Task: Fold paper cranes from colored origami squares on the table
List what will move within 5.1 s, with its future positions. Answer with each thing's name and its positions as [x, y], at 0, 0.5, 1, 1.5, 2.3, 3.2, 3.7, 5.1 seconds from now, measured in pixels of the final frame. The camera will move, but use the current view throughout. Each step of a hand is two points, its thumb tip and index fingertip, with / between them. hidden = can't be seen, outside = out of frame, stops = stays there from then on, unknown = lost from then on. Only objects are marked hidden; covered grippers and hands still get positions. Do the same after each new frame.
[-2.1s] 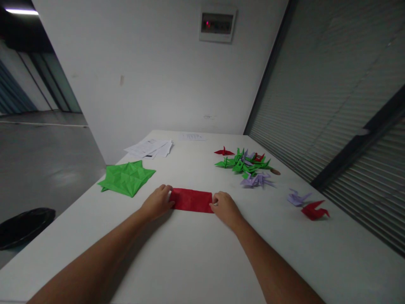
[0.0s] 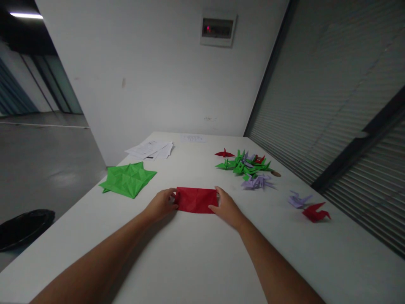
red origami paper square: [196, 200] [191, 204] [190, 206] [187, 206] [184, 211] [191, 203] [193, 211] [194, 208]
left hand: [176, 206]/[179, 193] [178, 199]/[178, 189] [174, 228]/[176, 218] [169, 241]/[181, 222] [171, 199]/[170, 188] [172, 194]/[168, 184] [172, 200]/[172, 198] [177, 200]/[175, 199]
right hand: [210, 205]/[213, 186] [211, 202]/[212, 188] [218, 190]/[216, 193] [204, 215]/[200, 211] [205, 220]/[202, 203] [211, 200]/[213, 193] [211, 209]/[207, 200] [211, 204]/[209, 203]

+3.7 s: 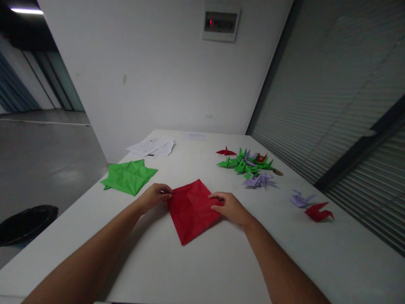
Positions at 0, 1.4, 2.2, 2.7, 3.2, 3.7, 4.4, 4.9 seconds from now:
red origami paper square: [194, 209] [195, 206] [193, 207] [192, 209] [193, 210] [193, 208] [195, 212] [199, 201]
left hand: [173, 198]/[173, 195] [178, 198]/[176, 197] [176, 196]/[173, 196] [177, 198]/[177, 188] [177, 199]/[177, 196] [177, 195]/[177, 189] [181, 197]/[177, 180] [181, 209]/[184, 195]
right hand: [212, 207]/[208, 198] [213, 203]/[210, 202] [213, 203]/[210, 200] [211, 206]/[208, 194] [212, 204]/[208, 202] [212, 199]/[211, 198] [211, 198]/[211, 190] [216, 193]/[215, 187]

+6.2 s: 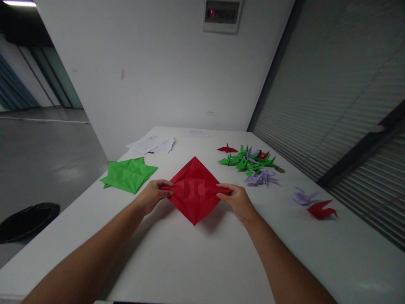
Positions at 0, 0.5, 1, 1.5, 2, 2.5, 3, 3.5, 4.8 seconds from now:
red origami paper square: [195, 191] [192, 195] [186, 207] [192, 205] [194, 202] [194, 204] [196, 206] [197, 206] [193, 211]
left hand: [174, 194]/[173, 186] [175, 190]/[171, 183] [175, 189]/[170, 176] [182, 193]/[180, 186] [183, 194]/[185, 188] [185, 200]/[187, 192] [186, 201]/[187, 191] [185, 203]/[190, 193] [182, 197]/[178, 190]
right hand: [216, 194]/[215, 185] [212, 195]/[211, 187] [212, 195]/[213, 179] [209, 196]/[214, 182] [206, 201]/[204, 193] [205, 204]/[202, 195] [207, 205]/[203, 196] [209, 207]/[204, 191] [212, 201]/[212, 188]

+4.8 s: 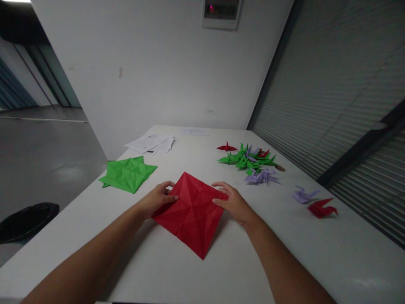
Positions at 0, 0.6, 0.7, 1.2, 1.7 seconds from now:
red origami paper square: [192, 211] [194, 203] [194, 200] [192, 197] [192, 202]
left hand: [181, 197]/[177, 190] [178, 196]/[173, 188] [177, 193]/[171, 184] [174, 186]/[165, 179] [174, 189]/[163, 184]
right hand: [212, 200]/[212, 188] [213, 197]/[215, 189] [214, 196]/[215, 187] [214, 200]/[212, 178] [211, 203]/[210, 187]

